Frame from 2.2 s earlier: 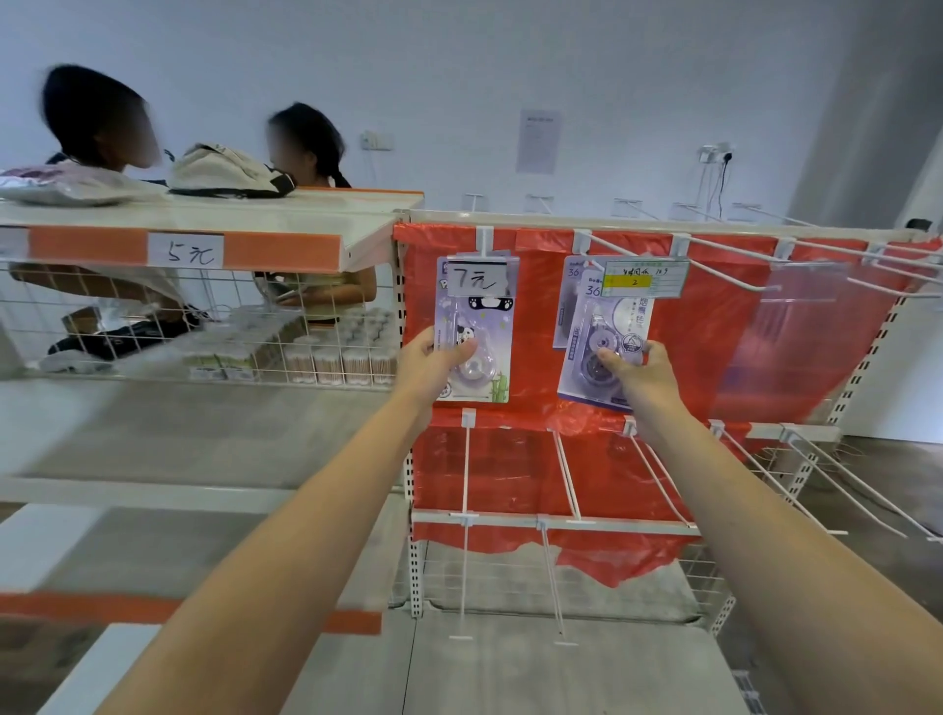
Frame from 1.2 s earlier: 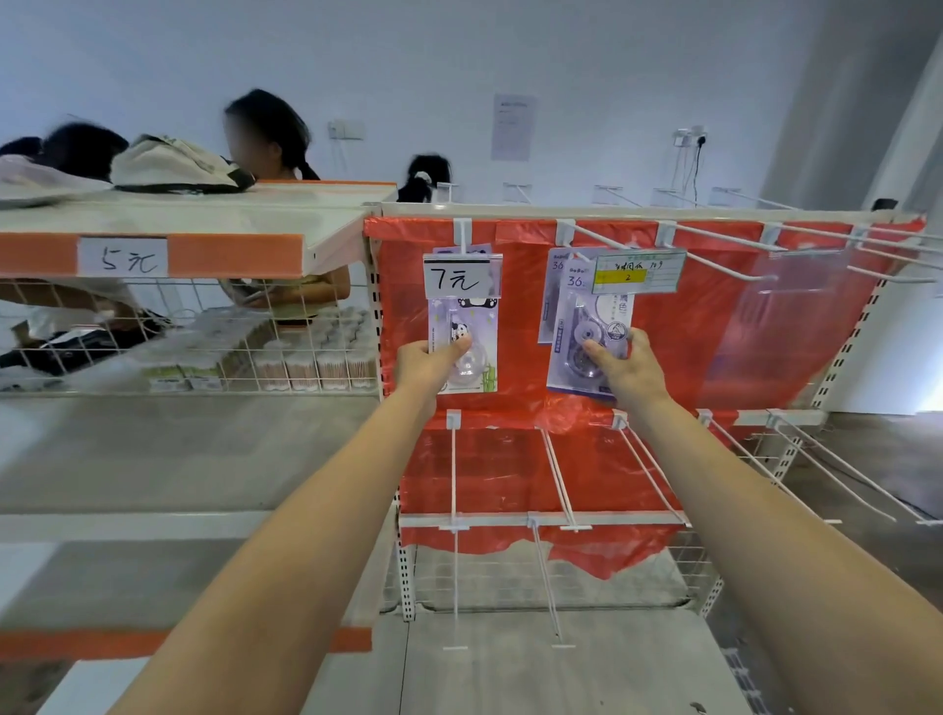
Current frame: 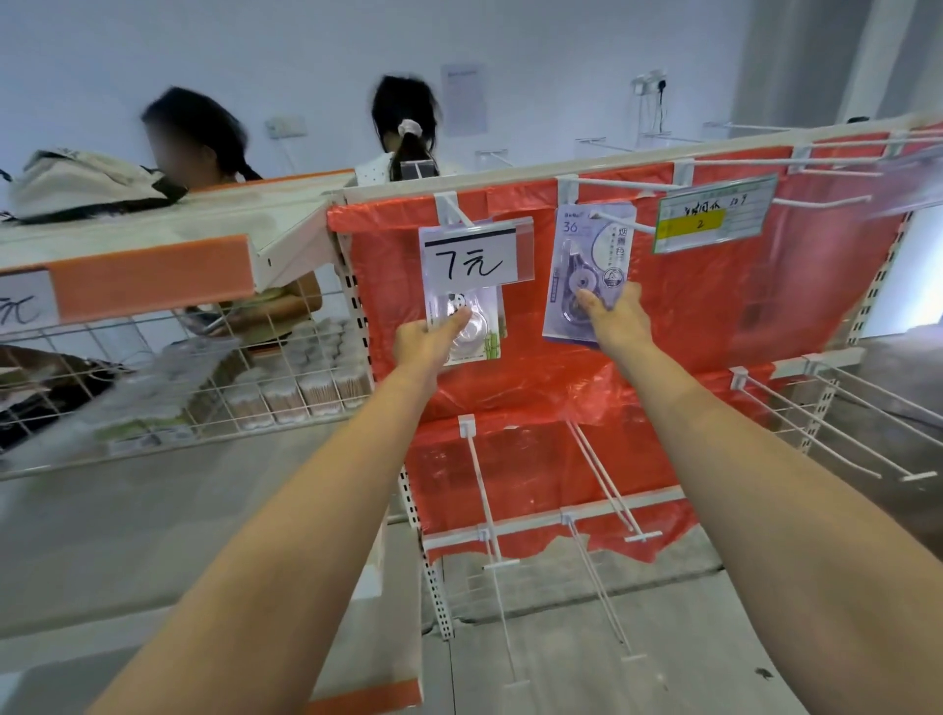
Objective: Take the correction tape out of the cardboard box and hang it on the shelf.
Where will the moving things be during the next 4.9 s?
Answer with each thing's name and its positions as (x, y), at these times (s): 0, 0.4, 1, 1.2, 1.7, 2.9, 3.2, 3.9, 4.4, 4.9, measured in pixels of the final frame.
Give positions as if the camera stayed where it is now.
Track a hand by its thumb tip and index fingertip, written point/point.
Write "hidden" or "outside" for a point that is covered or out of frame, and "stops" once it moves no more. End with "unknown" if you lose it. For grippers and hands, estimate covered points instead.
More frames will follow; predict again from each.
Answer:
left hand: (469, 310)/(446, 334) (469, 360)/(463, 376) (629, 517)/(602, 492) (709, 636)/(682, 592) outside outside outside outside outside outside
right hand: (580, 291)/(610, 291) (596, 331)/(625, 337) (730, 519)/(753, 487) (805, 665)/(813, 618) outside outside outside outside outside outside

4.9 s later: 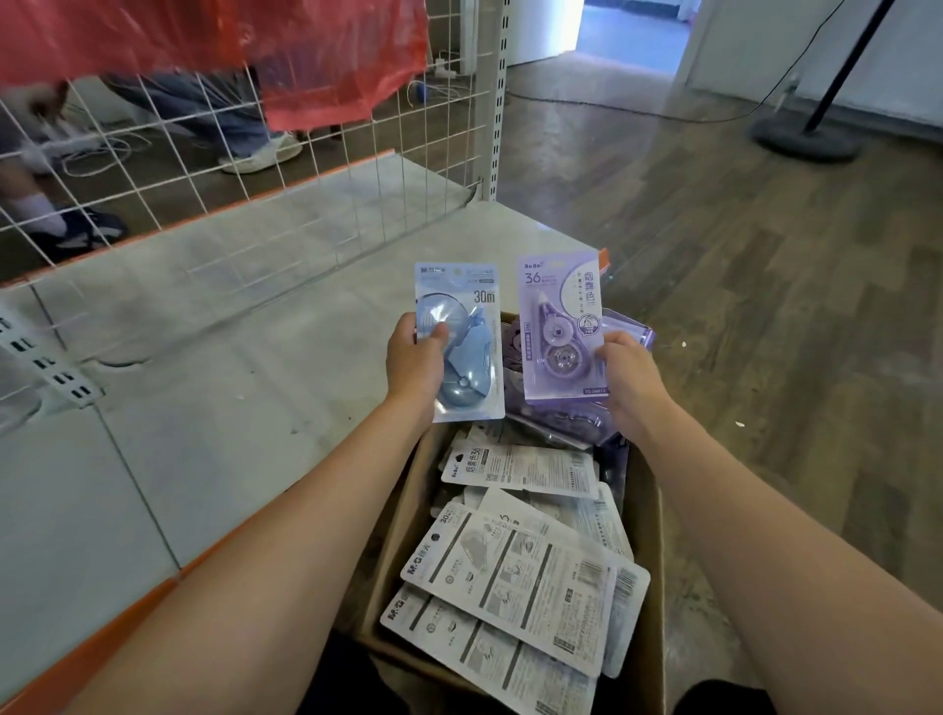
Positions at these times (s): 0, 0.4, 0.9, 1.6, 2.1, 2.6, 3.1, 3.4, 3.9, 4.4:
blue correction tape pack: (460, 342) (462, 338) (469, 336) (493, 361) (510, 382) (495, 435) (510, 309) (548, 163) outside hidden
purple correction tape pack: (563, 326) (564, 322) (566, 323) (568, 354) (580, 370) (585, 421) (735, 276) (774, 151) outside hidden
left hand: (438, 320)/(440, 320) (440, 317)/(444, 318) (446, 317)/(451, 319) (470, 344)/(477, 352) (488, 362)/(494, 360) (474, 407)/(476, 408) (480, 253)/(452, 284) (549, 114)/(496, 154) unknown
right hand: (599, 363)/(581, 345) (602, 358)/(584, 341) (605, 360)/(586, 342) (599, 391)/(582, 371) (599, 407)/(589, 393) (588, 434)/(587, 437) (768, 294)/(782, 291) (778, 139)/(771, 184) outside unknown

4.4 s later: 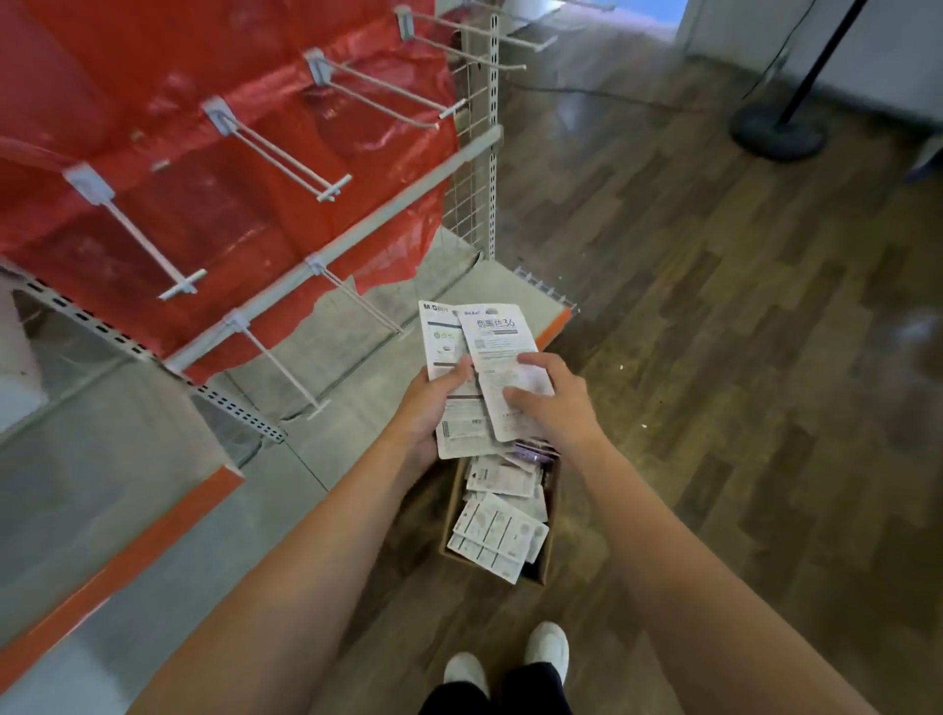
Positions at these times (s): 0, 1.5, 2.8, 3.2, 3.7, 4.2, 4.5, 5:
blue correction tape pack: (454, 380) (465, 178) outside outside outside outside outside outside
purple correction tape pack: (507, 370) (582, 132) outside outside outside outside outside outside
left hand: (474, 362)/(484, 358) (474, 153)/(441, 141) outside outside outside outside outside outside
right hand: (503, 384)/(513, 355) (568, 145)/(544, 113) outside outside outside outside outside outside

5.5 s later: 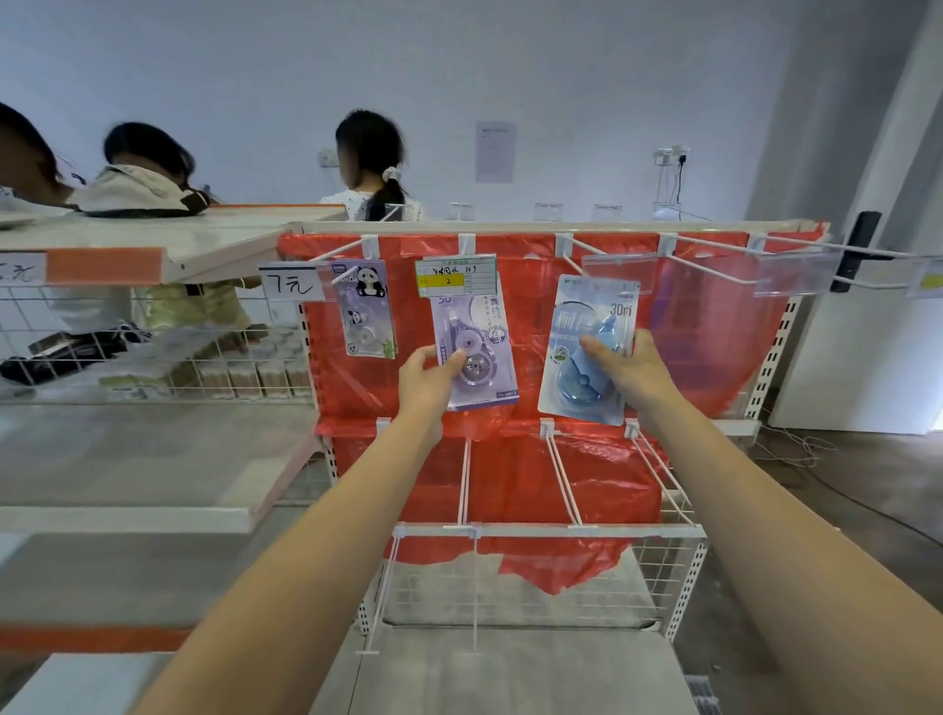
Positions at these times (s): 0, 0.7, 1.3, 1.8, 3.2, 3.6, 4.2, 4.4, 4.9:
blue correction tape pack: (588, 349) (574, 327) (568, 315) stops
purple correction tape pack: (473, 338) (463, 324) (466, 315) stops
left hand: (463, 351)/(456, 349) (457, 341)/(444, 360) (464, 328)/(447, 350) (463, 385)/(454, 392) outside outside outside outside outside
right hand: (578, 331)/(599, 347) (560, 348)/(568, 354) (555, 333)/(563, 339) (551, 379)/(568, 397) outside outside outside outside outside

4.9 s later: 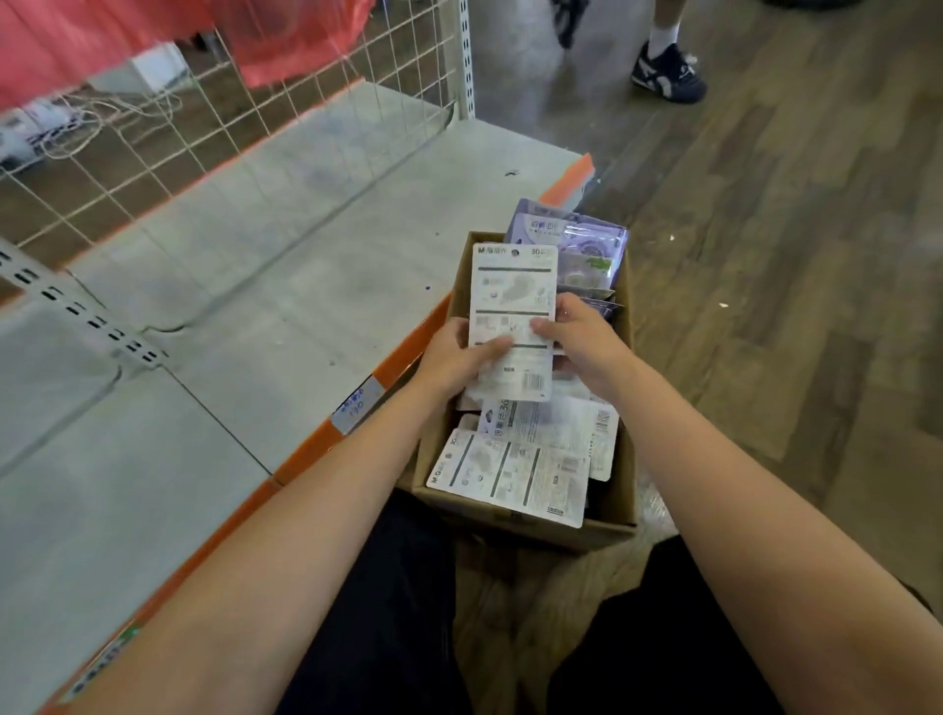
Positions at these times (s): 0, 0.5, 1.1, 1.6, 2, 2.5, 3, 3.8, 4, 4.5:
blue correction tape pack: (511, 321) (438, 323) (446, 310) (455, 308) outside hidden hidden hidden hidden hidden
purple correction tape pack: (553, 427) (544, 423) (527, 318) (530, 289) outside hidden hidden hidden hidden hidden
left hand: (512, 339)/(490, 324) (438, 342)/(434, 324) (452, 331)/(448, 314) (470, 337)/(401, 289) outside unknown
right hand: (531, 320)/(528, 308) (524, 408)/(531, 379) (529, 310)/(519, 292) (528, 282)/(512, 274) outside unknown

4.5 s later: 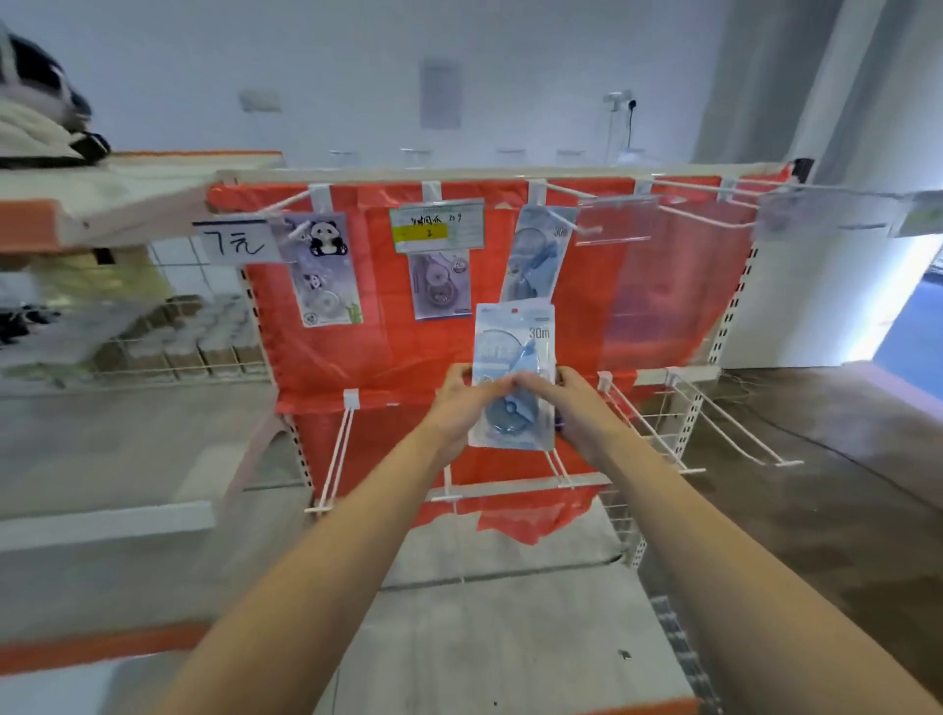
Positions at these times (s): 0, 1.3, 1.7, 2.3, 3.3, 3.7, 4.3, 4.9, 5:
blue correction tape pack: (513, 376) (563, 311) (592, 301) (594, 301) (569, 294) (569, 293) (557, 282) (545, 265) (546, 265)
purple correction tape pack: (557, 413) (458, 299) (453, 305) (454, 305) (438, 303) (453, 295) (451, 287) (440, 278) (441, 278)
left hand: (516, 383)/(490, 369) (435, 329)/(443, 312) (431, 336)/(435, 316) (434, 335)/(439, 318) (418, 334)/(419, 318) (432, 322)/(439, 312) (450, 306)/(448, 323) (434, 289)/(420, 309) (434, 291)/(417, 315)
right hand: (506, 376)/(514, 374) (556, 333)/(577, 303) (588, 317)/(608, 295) (596, 315)/(606, 299) (567, 296)/(583, 291) (565, 294)/(579, 288) (556, 311)/(562, 317) (545, 286)/(557, 293) (545, 288)/(558, 295)

